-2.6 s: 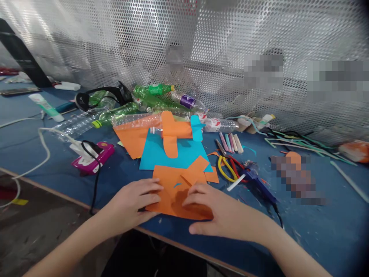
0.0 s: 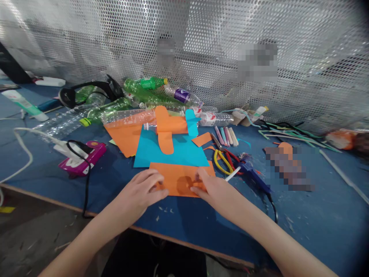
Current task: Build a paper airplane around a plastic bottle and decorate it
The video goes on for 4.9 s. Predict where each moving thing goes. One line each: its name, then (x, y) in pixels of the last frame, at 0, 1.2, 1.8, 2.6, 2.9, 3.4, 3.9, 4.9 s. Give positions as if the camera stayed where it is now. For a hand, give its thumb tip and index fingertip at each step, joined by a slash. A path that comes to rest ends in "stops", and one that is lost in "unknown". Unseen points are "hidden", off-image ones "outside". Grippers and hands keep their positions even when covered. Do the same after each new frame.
orange paper sheet: (178, 180) (174, 180) (177, 179) (177, 180) (176, 180) (177, 180) (176, 180) (199, 135)
left hand: (158, 187)/(166, 193) (180, 237)/(180, 200) (177, 233)/(178, 198) (162, 217)/(165, 197) (158, 221)/(165, 194) (157, 228)/(166, 196) (146, 204)/(150, 198) (188, 142)/(189, 135)
right hand: (194, 187)/(195, 181) (193, 192)/(195, 190) (192, 212)/(181, 197) (208, 210)/(198, 199) (208, 203)/(206, 207) (193, 206)/(185, 194) (209, 209)/(203, 199) (250, 142)/(246, 134)

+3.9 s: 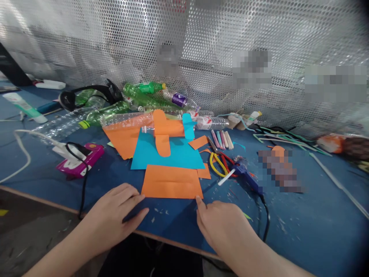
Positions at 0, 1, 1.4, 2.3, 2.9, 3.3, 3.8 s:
orange paper sheet: (172, 182) (194, 138) (203, 151) (198, 144) (199, 149) (195, 149) hidden
left hand: (142, 204)/(147, 199) (183, 144)/(184, 138) (193, 156)/(188, 141) (193, 153)/(195, 144) (186, 143)/(190, 145) (181, 139)/(186, 145) unknown
right hand: (204, 210)/(199, 201) (240, 145)/(237, 137) (211, 153)/(207, 153) (214, 154)/(221, 138) (213, 153)/(208, 149) (216, 150)/(210, 152) (213, 166)/(216, 176)

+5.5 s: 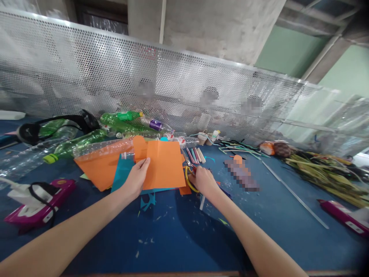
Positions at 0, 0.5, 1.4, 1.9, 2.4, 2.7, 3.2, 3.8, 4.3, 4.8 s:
orange paper sheet: (163, 165) (161, 158) (152, 141) (157, 144) (159, 145) (159, 145) (158, 144) (158, 145) stops
scissors with yellow and red handles: (189, 172) (194, 165) (182, 186) stops
left hand: (152, 158)/(155, 160) (147, 156)/(150, 156) (148, 150)/(150, 146) (151, 153)/(153, 149) (152, 153)/(154, 150) stops
right hand: (191, 175)/(194, 173) (189, 164)/(189, 168) (178, 190)/(179, 201) (178, 190)/(180, 203) (177, 190)/(182, 203) (177, 191)/(183, 202) (176, 191)/(186, 202) (177, 191)/(186, 201) (175, 191)/(187, 201) (179, 190)/(186, 207)

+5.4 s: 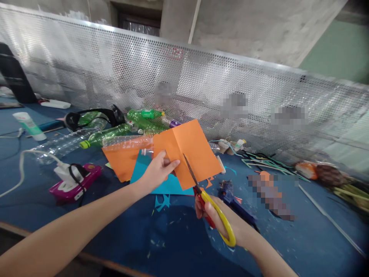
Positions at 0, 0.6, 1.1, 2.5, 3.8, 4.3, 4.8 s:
orange paper sheet: (187, 153) (188, 154) (188, 155) (188, 156) (191, 162) (192, 163) (193, 165)

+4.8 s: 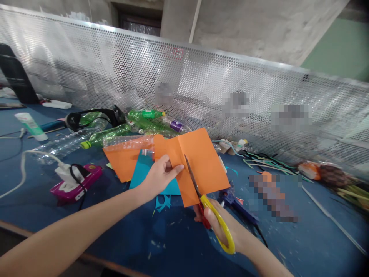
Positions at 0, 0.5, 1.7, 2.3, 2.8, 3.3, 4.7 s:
orange paper sheet: (194, 165) (194, 166) (194, 166) (194, 166) (190, 167) (181, 170) (188, 173)
left hand: (185, 165)/(182, 160) (184, 165)/(182, 162) (184, 165)/(182, 161) (184, 165)/(182, 161) (184, 165)/(182, 159) (176, 155)/(178, 151) (181, 159)/(183, 158)
right hand: (203, 207)/(199, 219) (203, 206)/(203, 218) (201, 206)/(202, 216) (200, 205)/(202, 216) (199, 205)/(204, 215) (197, 206)/(199, 217) (202, 210)/(201, 228)

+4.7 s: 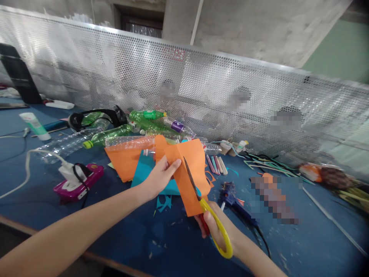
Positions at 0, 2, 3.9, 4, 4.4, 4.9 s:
right hand: (203, 210)/(202, 228) (195, 208)/(201, 221) (198, 207)/(200, 222) unknown

